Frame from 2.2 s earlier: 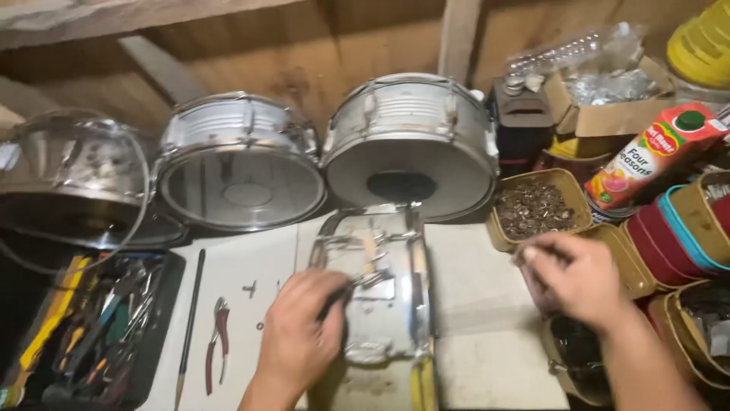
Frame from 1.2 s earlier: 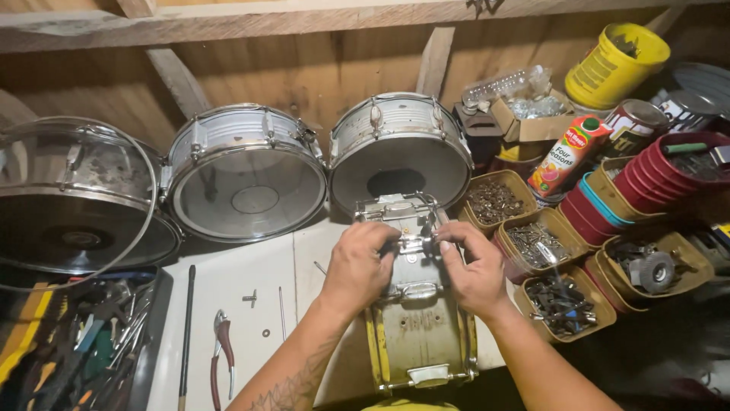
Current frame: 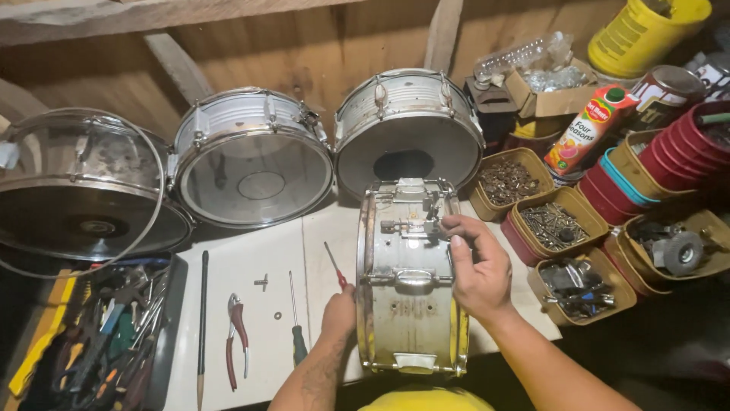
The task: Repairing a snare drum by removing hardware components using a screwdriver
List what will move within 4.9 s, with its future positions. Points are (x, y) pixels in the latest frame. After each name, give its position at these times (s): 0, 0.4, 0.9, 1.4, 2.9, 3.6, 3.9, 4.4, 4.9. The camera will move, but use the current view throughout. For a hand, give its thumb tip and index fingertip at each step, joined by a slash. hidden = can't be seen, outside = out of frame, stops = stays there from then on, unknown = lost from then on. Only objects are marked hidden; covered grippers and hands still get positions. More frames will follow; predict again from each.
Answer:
red-handled screwdriver: (341, 279) (303, 297) (293, 326) (408, 304) (419, 316) (428, 320) (429, 316) (417, 313) (410, 317)
worn silver snare drum with strainer: (412, 280) (412, 277) (411, 276) (407, 279) (397, 285) (391, 287) (392, 283) (388, 281) (395, 284)
left hand: (350, 297)/(355, 301) (289, 318)/(285, 303) (282, 355)/(290, 366) (422, 364)/(415, 338) (456, 366)/(456, 363) (473, 382)/(468, 360) (483, 388)/(469, 353) (465, 378)/(463, 352) (463, 400)/(458, 354)
right hand: (457, 238)/(447, 231) (457, 240)/(445, 235) (461, 232)/(448, 232) (456, 232)/(446, 235) (456, 235)/(447, 238) (435, 250)/(432, 253) (441, 243)/(440, 248) (460, 216)/(454, 217) (414, 219)/(437, 210)

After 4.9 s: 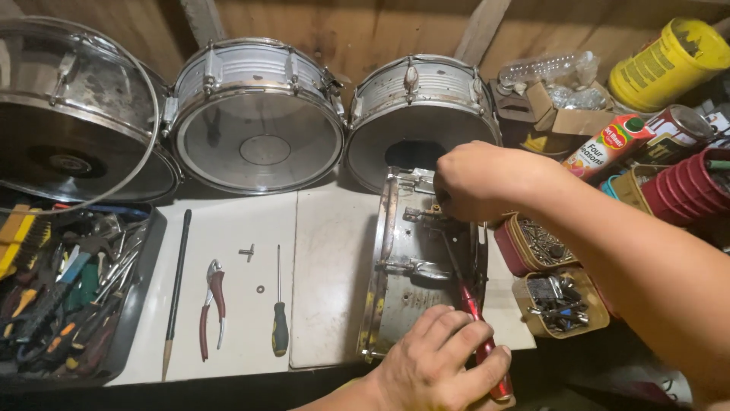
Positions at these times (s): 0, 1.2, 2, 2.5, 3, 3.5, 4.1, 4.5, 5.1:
left hand: (515, 397)/(500, 349) (497, 363)/(500, 353) (505, 366)/(503, 349) (508, 364)/(502, 350) (498, 353)/(501, 353) (502, 349)/(507, 355) (498, 343)/(500, 347) (498, 381)/(500, 333) (433, 236)/(445, 221)
right hand: (446, 206)/(469, 201) (507, 169)/(499, 149) (464, 249)/(467, 188) (462, 237)/(470, 199) (457, 236)/(459, 194) (450, 239)/(451, 200) (451, 236)/(448, 201) (453, 236)/(447, 195) (454, 235)/(450, 192)

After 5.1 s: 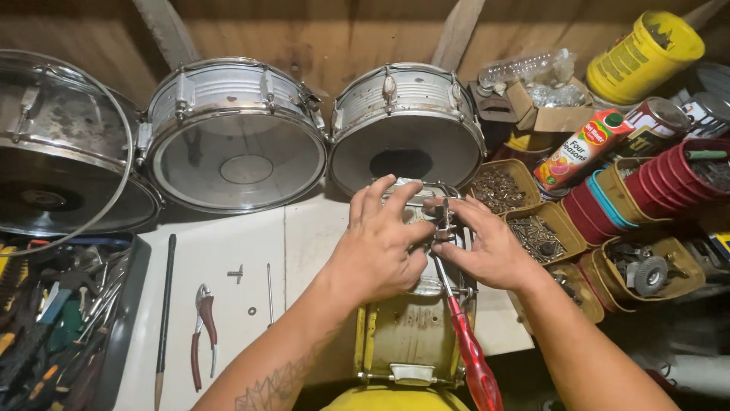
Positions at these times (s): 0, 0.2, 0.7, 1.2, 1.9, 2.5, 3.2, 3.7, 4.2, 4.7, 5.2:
left hand: (414, 251)/(425, 235) (412, 245)/(426, 229) (424, 245)/(424, 228) (415, 245)/(420, 223) (416, 239)/(420, 221) (420, 237)/(421, 220) (422, 234)/(425, 225) (421, 235)/(423, 225) (420, 235)/(420, 225) (422, 236)/(421, 223) (420, 239)/(425, 230)
right hand: (436, 248)/(429, 204) (436, 247)/(430, 204) (440, 249)/(433, 201) (474, 386)/(486, 315) (464, 389)/(472, 325) (466, 384)/(469, 324) (464, 385)/(471, 325) (461, 375)/(478, 312) (436, 320)/(459, 262) (440, 271)/(459, 222) (442, 242)/(442, 201)

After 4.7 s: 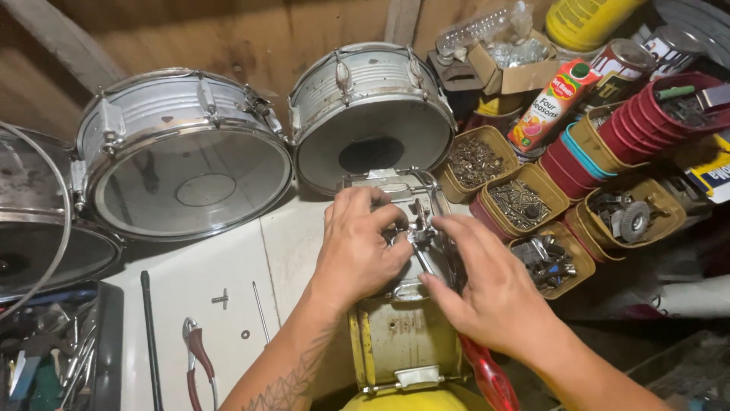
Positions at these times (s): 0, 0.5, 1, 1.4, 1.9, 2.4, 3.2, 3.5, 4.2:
left hand: (403, 238)/(400, 223) (402, 241)/(405, 229) (407, 242)/(406, 228) (409, 239)/(404, 230) (405, 240)/(401, 227) (404, 242)/(398, 228) (408, 248)/(406, 235) (406, 250)/(406, 234) (409, 250)/(410, 238)
right hand: (427, 277)/(439, 221) (425, 242)/(417, 199) (430, 241)/(421, 203) (428, 243)/(422, 203) (462, 270)/(466, 232) (431, 307)/(423, 254) (435, 252)/(427, 212) stops

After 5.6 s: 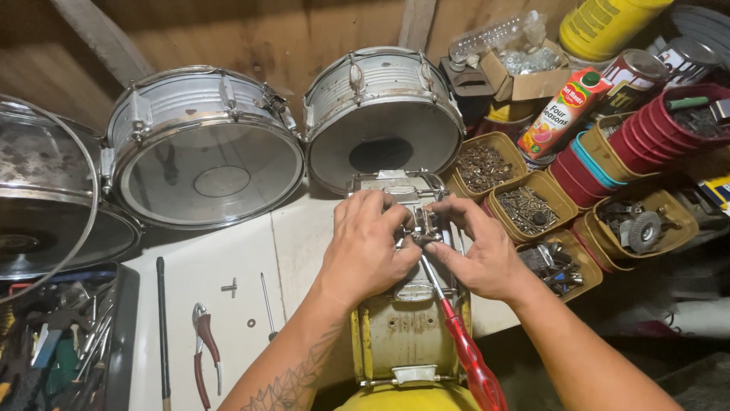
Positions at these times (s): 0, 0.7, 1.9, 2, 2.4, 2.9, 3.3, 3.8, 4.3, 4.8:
red-handled screwdriver: (454, 325) (454, 325) (463, 323) (462, 323) (529, 323) (533, 260) (523, 246) (522, 246) (518, 243) (516, 243)
left hand: (407, 243)/(405, 229) (412, 242)/(403, 220) (404, 235)/(404, 219) (406, 236)/(404, 220) (406, 237)/(405, 219) (407, 241)/(401, 227) (409, 246)/(406, 228) (408, 249)/(406, 230) (406, 253)/(404, 233) (405, 261)/(402, 232)
right hand: (433, 246)/(438, 210) (449, 274)/(457, 238) (475, 376)/(467, 315) (472, 374)/(469, 316) (552, 368)/(536, 319) (553, 276)/(538, 252) (552, 260)/(531, 235) (545, 260)/(526, 238) stops

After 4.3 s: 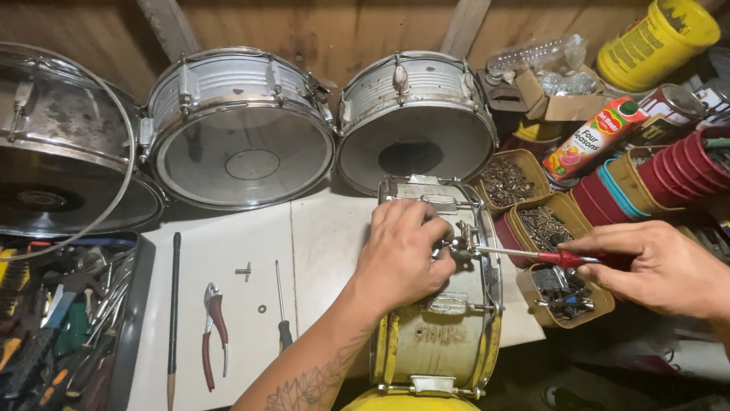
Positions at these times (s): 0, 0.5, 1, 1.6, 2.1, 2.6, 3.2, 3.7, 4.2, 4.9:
red-handled screwdriver: (554, 258) (550, 259) (553, 260) (590, 273) (518, 316) (543, 327) (574, 380) (515, 329) (511, 319) (547, 320)
worn silver snare drum with strainer: (437, 296) (436, 298) (438, 295) (444, 289) (451, 288) stops
left hand: (447, 254)/(444, 234) (446, 262)/(442, 233) (445, 254)/(448, 229) (450, 240)/(445, 230) (444, 238)/(446, 225) (447, 235)/(443, 227) (445, 234)/(446, 226) (450, 238)/(452, 220) (444, 239)/(442, 227) (444, 236)/(442, 229)
right hand: (583, 270)/(564, 250) (579, 272)/(560, 250) (579, 273)/(557, 252) (605, 298)/(595, 271) (498, 335)/(502, 315) (499, 343)/(504, 328) (533, 404)/(538, 385) (476, 342)/(481, 329) (471, 335)/(485, 318) (605, 309)/(601, 312)

